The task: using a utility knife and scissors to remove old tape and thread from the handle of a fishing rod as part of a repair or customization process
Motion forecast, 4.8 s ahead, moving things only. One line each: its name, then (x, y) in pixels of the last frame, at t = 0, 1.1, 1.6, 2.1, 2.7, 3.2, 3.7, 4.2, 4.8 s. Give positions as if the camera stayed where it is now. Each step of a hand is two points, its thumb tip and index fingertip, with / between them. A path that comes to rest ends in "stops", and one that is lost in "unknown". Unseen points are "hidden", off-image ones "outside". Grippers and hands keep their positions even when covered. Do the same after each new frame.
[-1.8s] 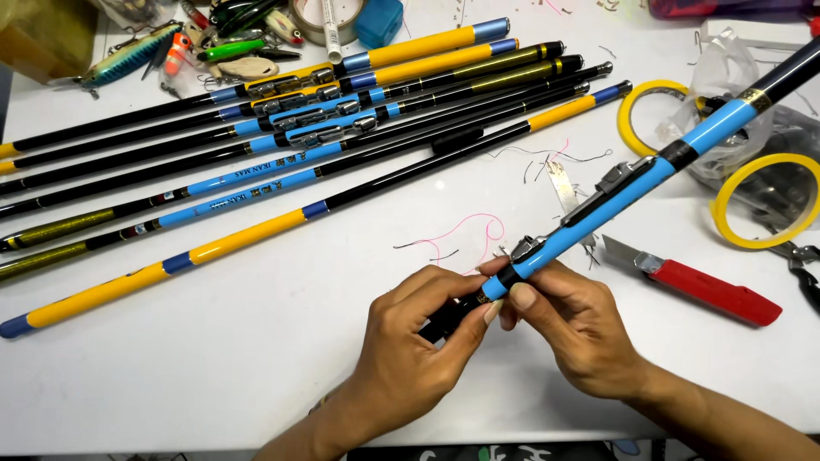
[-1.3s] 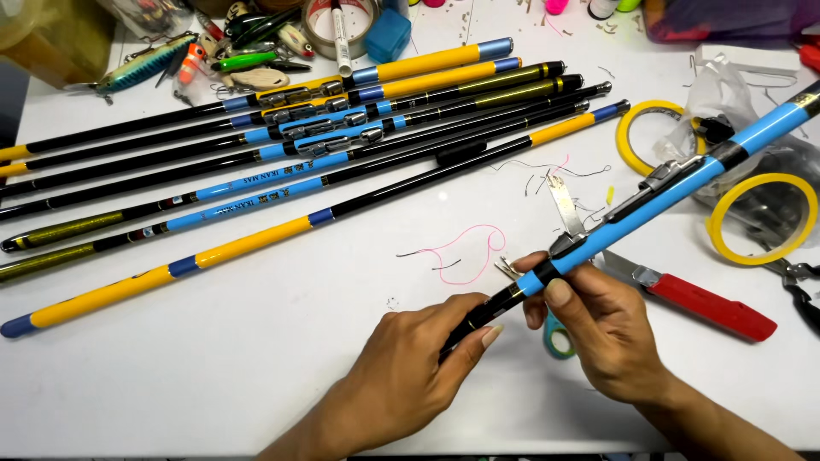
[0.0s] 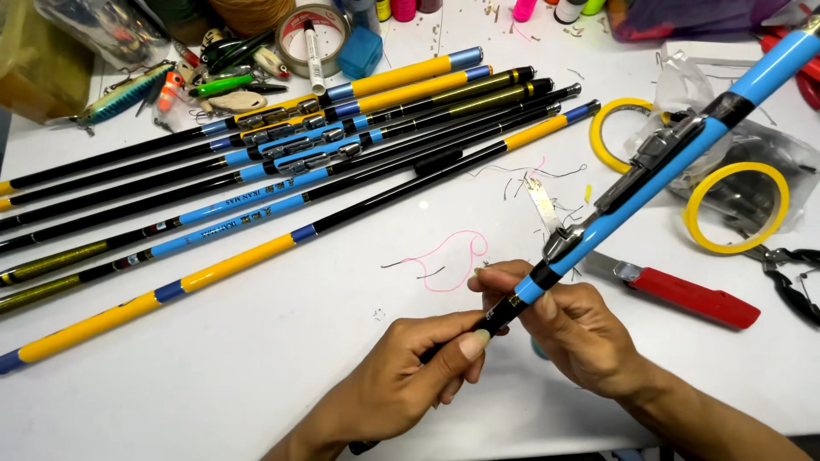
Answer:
blue and black fishing rod with metal reel seat: (656, 177) (670, 188) (698, 197) outside (639, 99) (419, 303) (398, 286) (368, 271) (351, 255)
length of thin black thread: (528, 172) (528, 172) (528, 172) (528, 172) (528, 172) (528, 172) hidden hidden (468, 193)
left hand: (475, 339)/(516, 320) (475, 319)/(458, 274) (493, 341)/(489, 303) (461, 342)/(455, 305) (266, 346)/(259, 313) (343, 354)/(292, 295) (367, 379)/(363, 369) (353, 360)/(354, 365) (348, 354)/(355, 355)
right hand: (537, 301)/(487, 278) (539, 285)/(491, 273) (501, 325)/(470, 282) (658, 268)/(648, 257) (654, 285)/(656, 247) (575, 248)/(571, 234) (461, 174)/(461, 168) (483, 160)/(486, 137) (464, 196)/(473, 206)

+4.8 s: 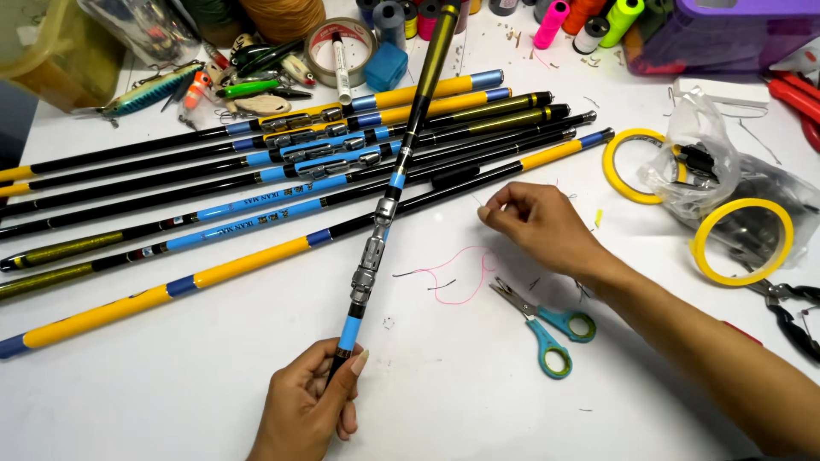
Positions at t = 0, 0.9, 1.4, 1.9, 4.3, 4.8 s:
blue and black fishing rod with metal reel seat: (369, 261) (439, 240) (412, 255) (397, 250) (496, 299) (498, 302)
length of thin black thread: (487, 209) (435, 320) (468, 306) (459, 318) (460, 251) (461, 253)
left hand: (360, 359)/(366, 360) (441, 358)/(416, 346) (415, 364)/(399, 362) (401, 362)/(385, 361) unknown
right hand: (483, 212)/(491, 222) (442, 328)/(439, 341) (519, 251)/(516, 259) (513, 262)/(522, 239) (509, 278)/(495, 284) (512, 279)/(497, 286)

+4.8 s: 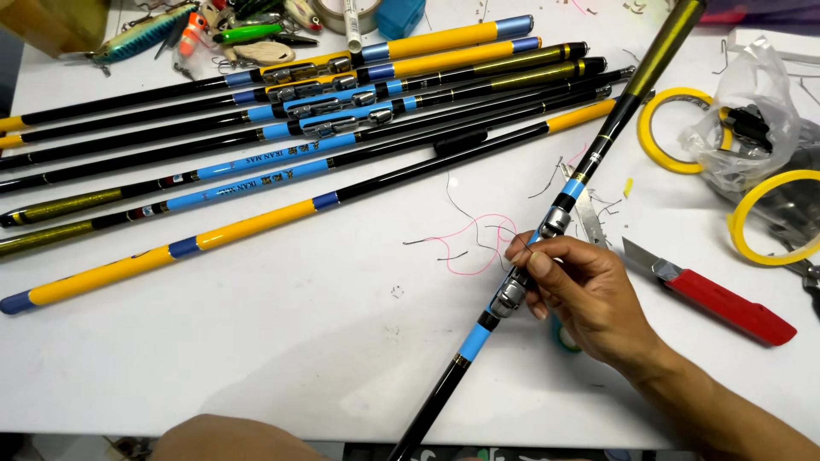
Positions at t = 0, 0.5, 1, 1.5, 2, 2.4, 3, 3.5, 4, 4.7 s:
blue and black fishing rod with metal reel seat: (519, 279) (520, 281) (523, 274) (514, 253) (516, 249) (517, 248) (502, 241) (496, 242) (498, 247) (511, 253)
length of thin black thread: (479, 224) (480, 226) (481, 232) (548, 241) (495, 306) (493, 304) (494, 317) (483, 320) (485, 315) (485, 269)
right hand: (536, 255)/(518, 262) (537, 257)/(520, 264) (542, 257)/(523, 259) (558, 263)/(544, 258) (505, 315)/(503, 312) (501, 312)/(501, 310) (502, 327)/(523, 277) (498, 328)/(478, 273) (495, 322)/(471, 297) (495, 309)/(489, 310)

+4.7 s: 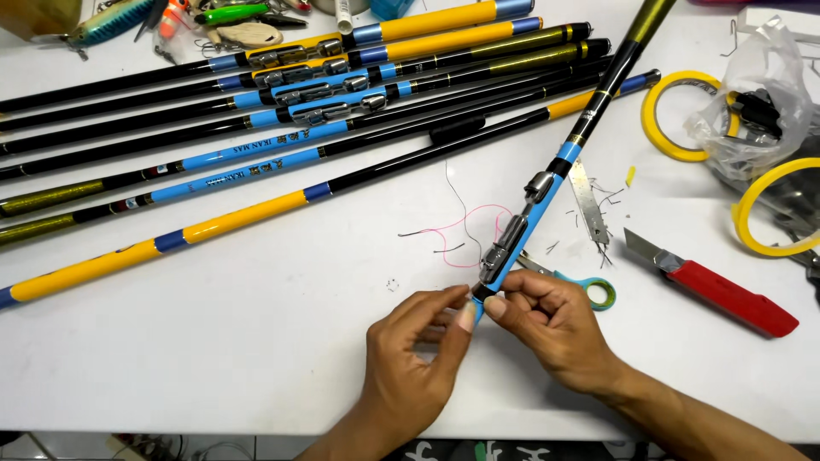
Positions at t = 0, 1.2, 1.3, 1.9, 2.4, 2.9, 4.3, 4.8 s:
blue and black fishing rod with metal reel seat: (509, 246) (507, 254) (507, 253) (507, 256) (510, 257) (508, 256) (527, 274) (534, 273)
length of thin black thread: (482, 262) (501, 318) (499, 318) (492, 321) (494, 321) (493, 323) (497, 319) (505, 307)
left hand: (463, 311)/(471, 291) (449, 305)/(450, 308) (449, 308)/(450, 310) (452, 315)/(452, 315) (462, 319)/(463, 318) (464, 318)/(468, 315) (476, 306)/(485, 318) (481, 313)/(479, 318)
right hand: (492, 303)/(486, 304) (517, 332)/(512, 302) (513, 332)/(506, 304) (502, 332)/(494, 320) (511, 332)/(504, 331) (511, 336)/(506, 340) (506, 339)/(504, 301) (509, 334)/(496, 290)

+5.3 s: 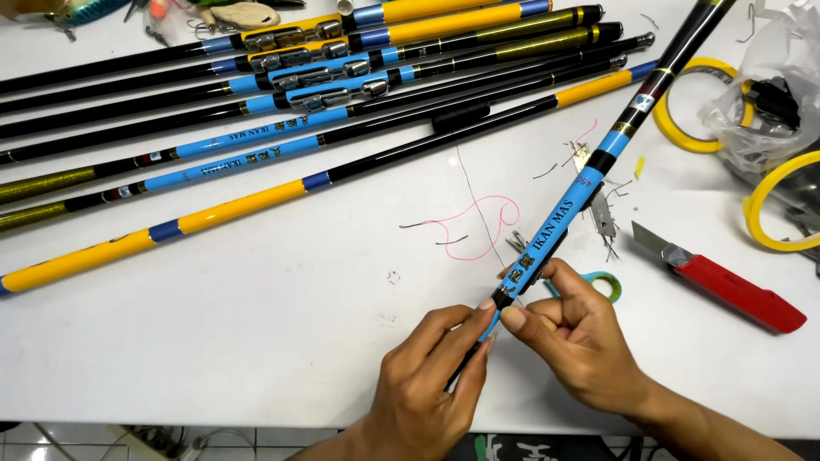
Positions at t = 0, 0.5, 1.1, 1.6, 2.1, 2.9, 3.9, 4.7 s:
blue and black fishing rod with metal reel seat: (532, 256) (514, 243) (514, 231) (509, 219) (520, 205) (514, 190) (497, 192) (489, 190)
length of thin black thread: (510, 295) (512, 312) (513, 306) (513, 294) (519, 283) (518, 274) (509, 277) (506, 279)
left hand: (484, 339)/(488, 300) (477, 331)/(474, 286) (470, 320)/(480, 286) (480, 308)/(481, 285) (478, 281)/(499, 284) (483, 265)/(486, 265) (465, 273)/(460, 266) (454, 259)/(474, 270)
right hand: (509, 314)/(503, 278) (532, 317)/(538, 337) (537, 318)/(553, 345) (536, 307)/(551, 333) (543, 295)/(556, 324) (545, 288)/(558, 318) (539, 293)/(555, 321) (535, 293)/(553, 322)

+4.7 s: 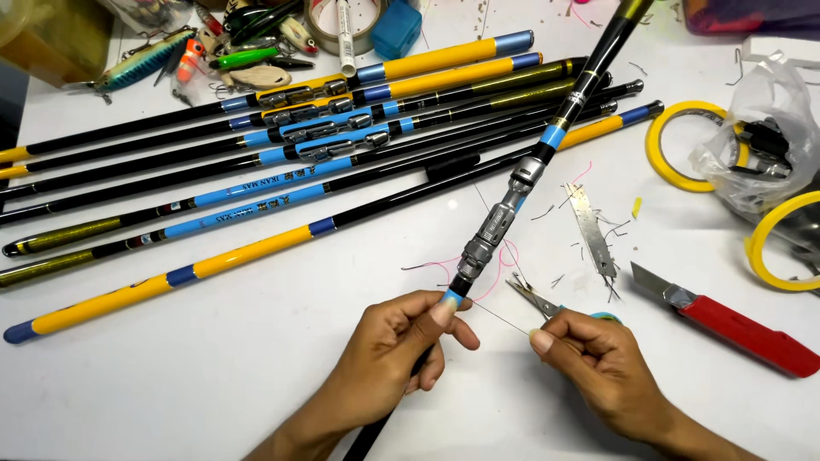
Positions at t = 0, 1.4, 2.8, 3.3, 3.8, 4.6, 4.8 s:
blue and black fishing rod with metal reel seat: (486, 241) (492, 248) (485, 241) (502, 258) (507, 269) (493, 254) (492, 254)
left hand: (452, 309)/(474, 318) (462, 319)/(470, 327) (450, 314)/(475, 317) (468, 324)/(476, 354) (475, 342)/(475, 346) (463, 332)/(452, 310) (450, 316)/(459, 315)

